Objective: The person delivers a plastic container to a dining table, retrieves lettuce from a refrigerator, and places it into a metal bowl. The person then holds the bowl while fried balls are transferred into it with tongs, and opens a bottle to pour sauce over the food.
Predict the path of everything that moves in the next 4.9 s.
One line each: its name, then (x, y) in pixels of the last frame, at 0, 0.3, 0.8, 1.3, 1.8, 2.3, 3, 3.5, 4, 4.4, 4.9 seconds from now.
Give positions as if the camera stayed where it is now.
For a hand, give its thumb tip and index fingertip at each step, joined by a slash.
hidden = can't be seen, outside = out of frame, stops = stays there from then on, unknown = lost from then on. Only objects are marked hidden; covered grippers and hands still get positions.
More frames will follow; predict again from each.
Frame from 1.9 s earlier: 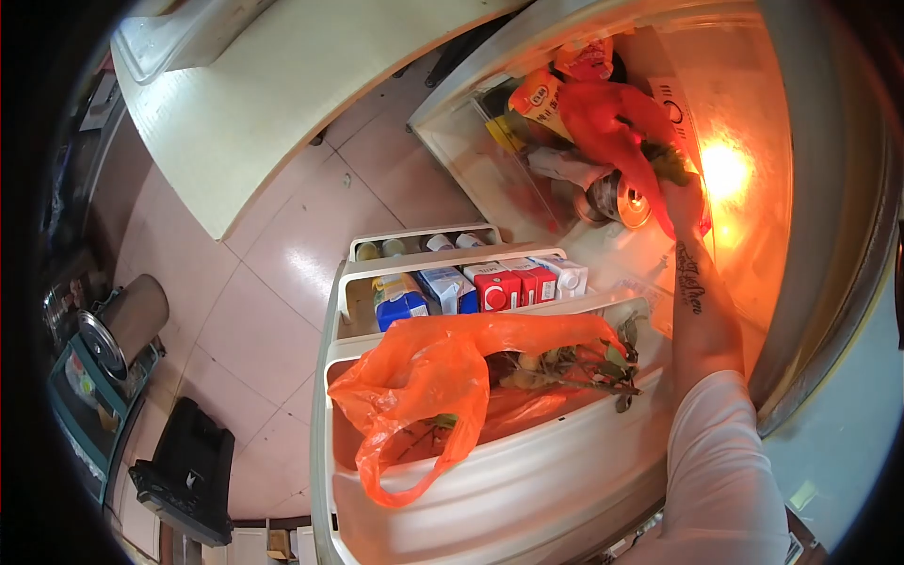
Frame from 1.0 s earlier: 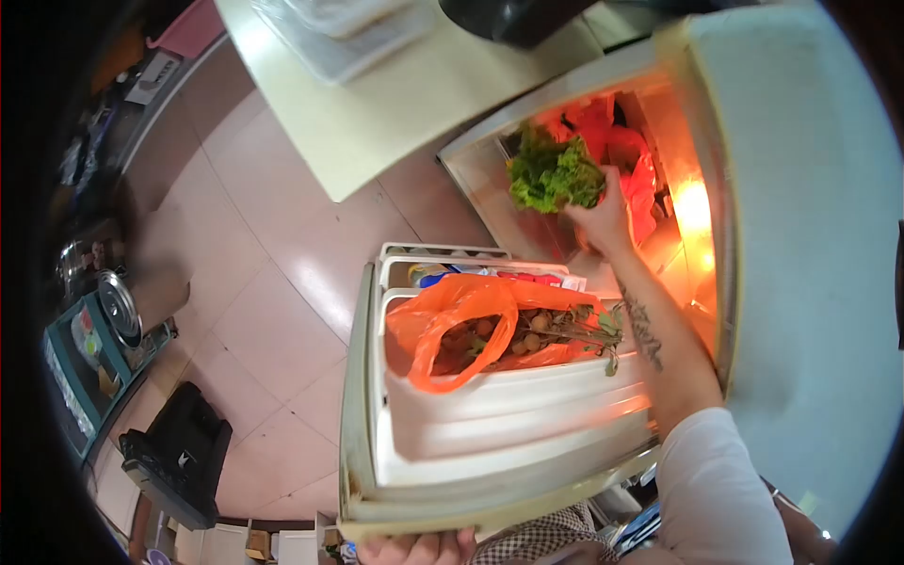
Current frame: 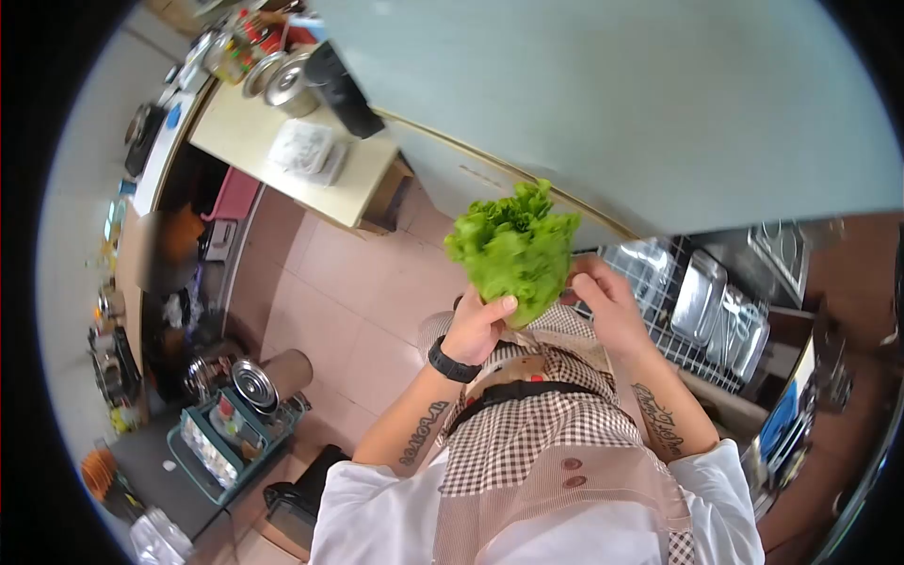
head of green lettuce: (514, 251) (637, 291) (670, 266) (649, 265) stops
green lettuce leaf: hidden (691, 306) (766, 374) (766, 384) (763, 414) (781, 426) (803, 390) (812, 385) (817, 388) (806, 387) (800, 384)
wire fryer basket with chicken wing: hidden hidden hidden hidden hidden (853, 405) (845, 379) (850, 378) (847, 380) (846, 377) (841, 377)
left hand: (516, 299)/(512, 258) (640, 300)/(648, 292) (699, 300)/(686, 268) (723, 339)/(733, 309) (760, 417)/(758, 413) (784, 410)/(782, 412) (808, 381)/(805, 376) (816, 377)/(811, 379) (821, 379)/(815, 385) (811, 376)/(806, 380) (805, 375)/(802, 370)
right hand: (569, 283)/(562, 269) (688, 325)/(687, 323) (773, 377)/(769, 362) (774, 388)/(767, 373) (764, 416)/(764, 411) (784, 437)/(791, 425) (844, 348)/(843, 346) (848, 351)/(846, 352) (848, 353)/(847, 353) (853, 351)/(852, 352) (850, 362)/(845, 362)

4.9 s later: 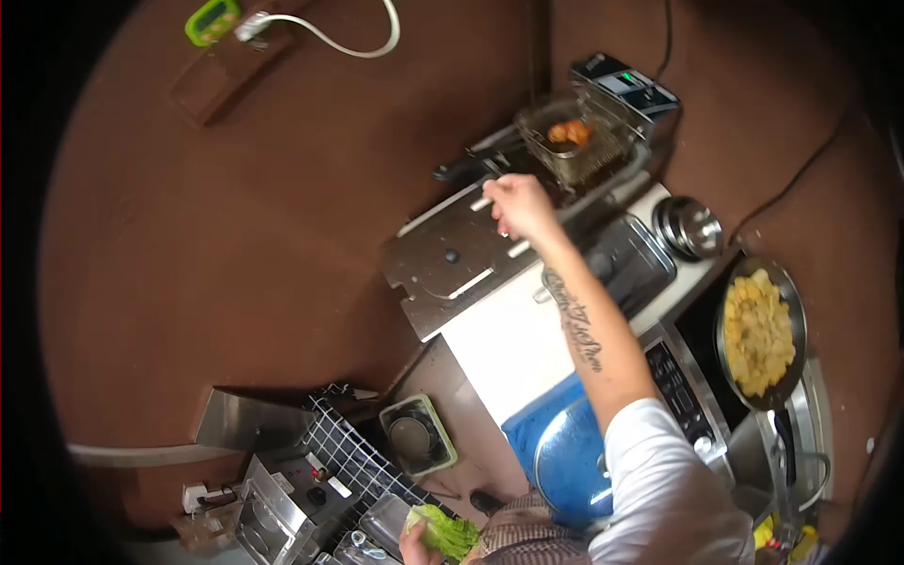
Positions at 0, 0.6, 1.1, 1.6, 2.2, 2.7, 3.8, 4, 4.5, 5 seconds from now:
green lettuce leaf: (444, 531) (454, 524) (451, 531) (446, 543) outside outside outside outside (467, 563) (495, 557)
round metal bowl: (694, 227) (695, 224) (710, 195) (812, 493) outside outside outside outside (460, 563) (491, 557)
left hand: (422, 522)/(424, 509) (433, 514)/(434, 500) (431, 522)/(429, 507) (431, 534)/(430, 518) outside outside/(398, 550) outside/(427, 552) outside/(428, 549) (458, 556)/(427, 529) (486, 556)/(463, 528)
right hand: (493, 179)/(497, 198) (669, 223)/(670, 227) (731, 178)/(728, 180) (825, 514)/(826, 501) outside outside (472, 564)/(470, 542) (477, 564)/(473, 543) (470, 558)/(470, 543) (508, 544)/(509, 524)

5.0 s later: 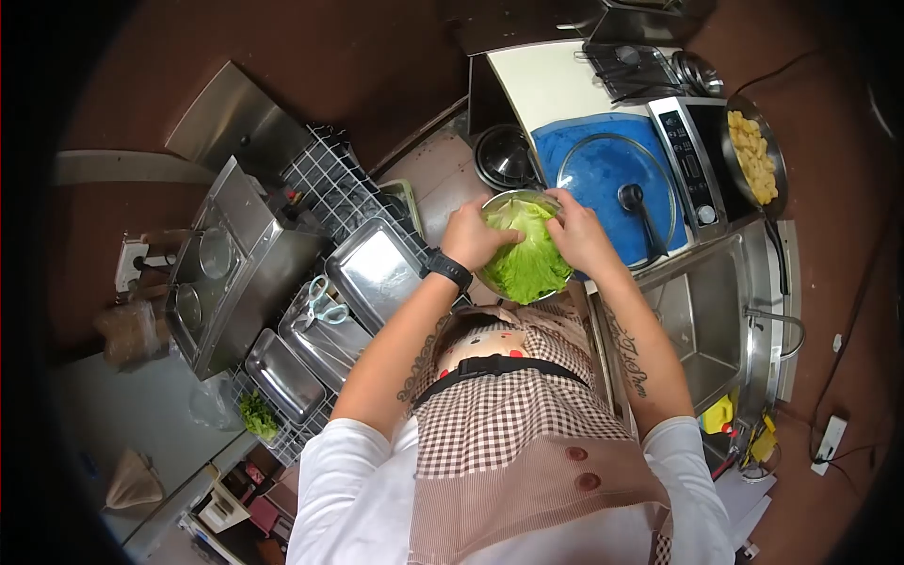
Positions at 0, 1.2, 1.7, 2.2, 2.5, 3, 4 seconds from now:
green lettuce leaf: (525, 251) (305, 390) (367, 296) (662, 191) (681, 198) (691, 192) (700, 191)
round metal bowl: (524, 243) (301, 389) (361, 296) (660, 185) (681, 194) (689, 187) (699, 187)
metal tongs: hidden hidden (543, 250) (776, 201) (783, 199) (790, 197) (777, 201)
left hand: (521, 238)/(491, 207) (277, 426)/(281, 402) (306, 311)/(332, 283) (626, 153)/(633, 157) (656, 156)/(656, 160) (669, 153)/(670, 159) (679, 152)/(677, 158)
right hand: (548, 223)/(550, 198) (345, 383)/(337, 375) (588, 306)/(573, 268) (794, 232)/(794, 229) (798, 227)/(796, 223) (803, 223)/(801, 222) (791, 227)/(791, 224)

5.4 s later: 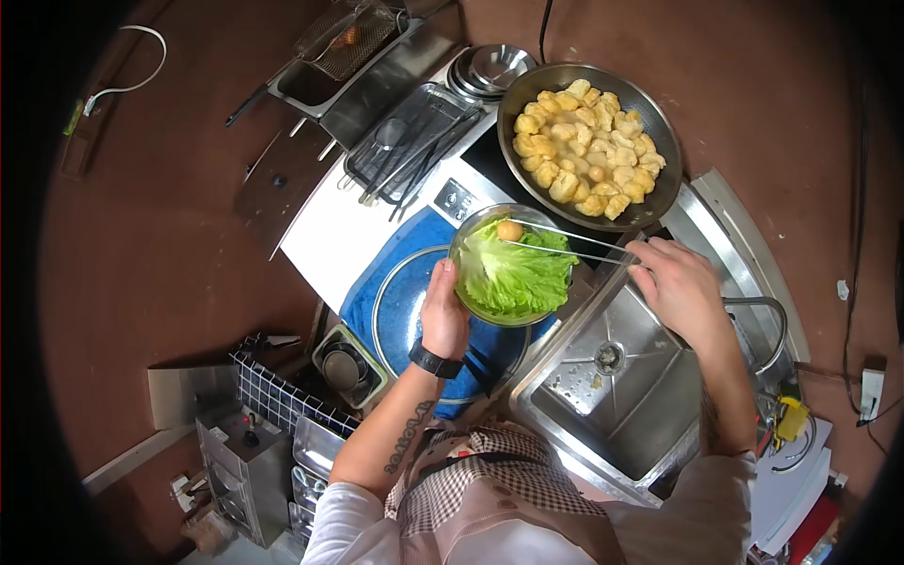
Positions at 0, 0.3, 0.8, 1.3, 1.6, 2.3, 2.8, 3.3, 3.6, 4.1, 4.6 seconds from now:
green lettuce leaf: (516, 271) (512, 270) (508, 263) (508, 261) (502, 254) (495, 245) (494, 253) (489, 254) stops
round metal bowl: (511, 264) (505, 261) (502, 253) (501, 253) (495, 245) (489, 236) (489, 243) stops
metal tongs: (572, 243) (637, 186) (585, 243) (590, 143) (618, 151) (581, 230) (596, 134) (575, 237) (575, 251) (634, 153) (599, 135)
golden fried ball: (508, 230) (503, 236) (496, 227) (497, 230) (491, 222) (483, 216) (483, 223) (478, 223) stops
golden fried ball: hidden hidden (523, 228) (518, 219) (511, 211) (502, 202) (503, 211) stops
golden fried ball: hidden hidden hidden hidden (562, 132) (519, 215) (521, 218) (513, 220) (509, 216) (510, 218) (514, 222)
golden fried ball: hidden hidden hidden hidden hidden hidden (558, 130) (510, 229) (512, 241) (514, 247) (517, 250)
left hand: (445, 263)/(465, 252) (444, 261)/(463, 251) (439, 253)/(458, 244) (438, 251)/(454, 242) (433, 247)/(450, 239) (427, 239)/(445, 231) (428, 246)/(443, 238) (422, 251)/(441, 241) stops
right hand: (638, 270)/(637, 249) (692, 227)/(694, 210) (657, 270)/(655, 250) (635, 168)/(635, 165) (675, 182)/(675, 175) (647, 253)/(647, 237) (645, 153)/(649, 155) (652, 254)/(650, 238) (640, 279)/(639, 262) (684, 190)/(687, 180) (648, 157)/(650, 154)

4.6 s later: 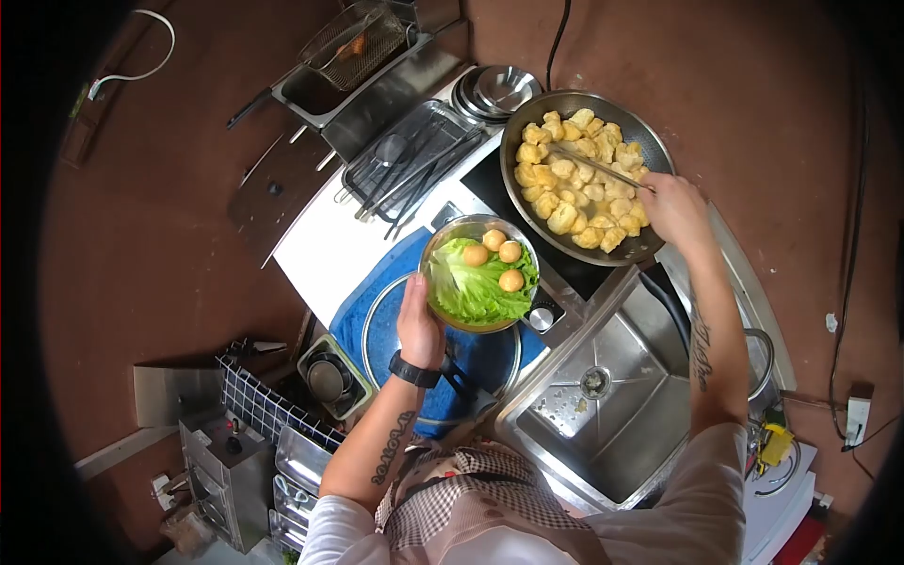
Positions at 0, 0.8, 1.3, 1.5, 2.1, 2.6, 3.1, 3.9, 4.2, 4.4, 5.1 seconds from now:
metal tongs: (600, 168) (574, 225) (607, 178) (596, 164) (608, 170) (593, 170) (557, 272) (619, 237) (624, 234) (556, 285) (608, 211)
golden fried ball: hidden (500, 205) (448, 258) (450, 257) (453, 257) (456, 258) (461, 253) (451, 264) stops
golden fried ball: hidden hidden hidden hidden hidden (558, 164) (491, 260) (479, 300) stops
golden fried ball: hidden hidden hidden hidden hidden hidden hidden hidden (563, 206) (483, 274) (461, 280)
right hand: (648, 193)/(649, 189) (645, 250)/(644, 234) (655, 210)/(660, 199) (633, 190)/(639, 183) (654, 200)/(653, 191) (633, 196)/(636, 192) (628, 297)/(627, 280) (670, 256)/(673, 247) (681, 271)/(679, 256) (631, 306)/(629, 285) (663, 237)/(665, 232)

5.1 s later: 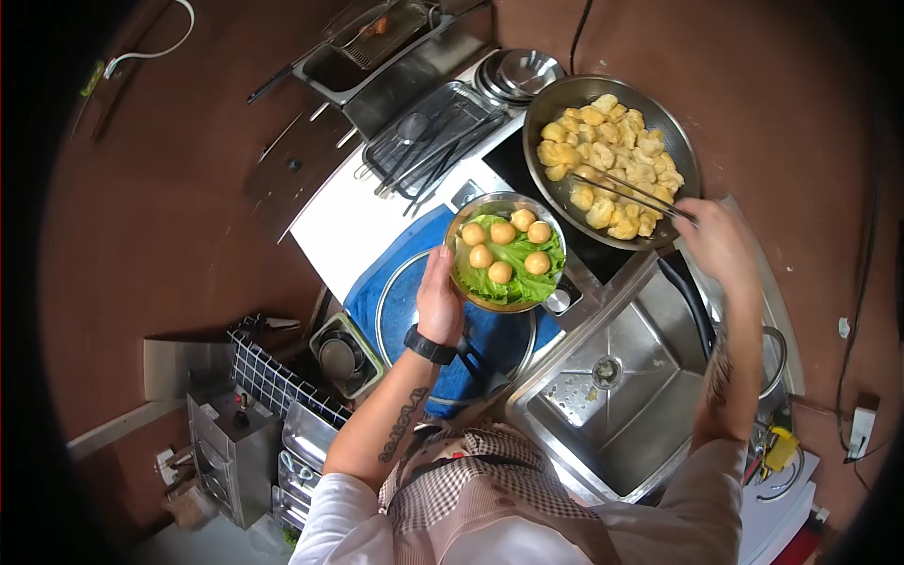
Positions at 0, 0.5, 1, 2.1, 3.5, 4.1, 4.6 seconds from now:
metal tongs: (630, 194) (597, 247) (647, 160) (569, 256) (673, 161) (670, 190) (551, 288)
golden fried ball: hidden hidden hidden hidden hidden (623, 159) (471, 282)
right hand: (684, 222)/(686, 217) (662, 281)/(660, 259) (685, 180)/(686, 178) (645, 289)/(644, 266) (712, 192)/(711, 189) (713, 226)/(715, 215) (620, 325)/(620, 295)

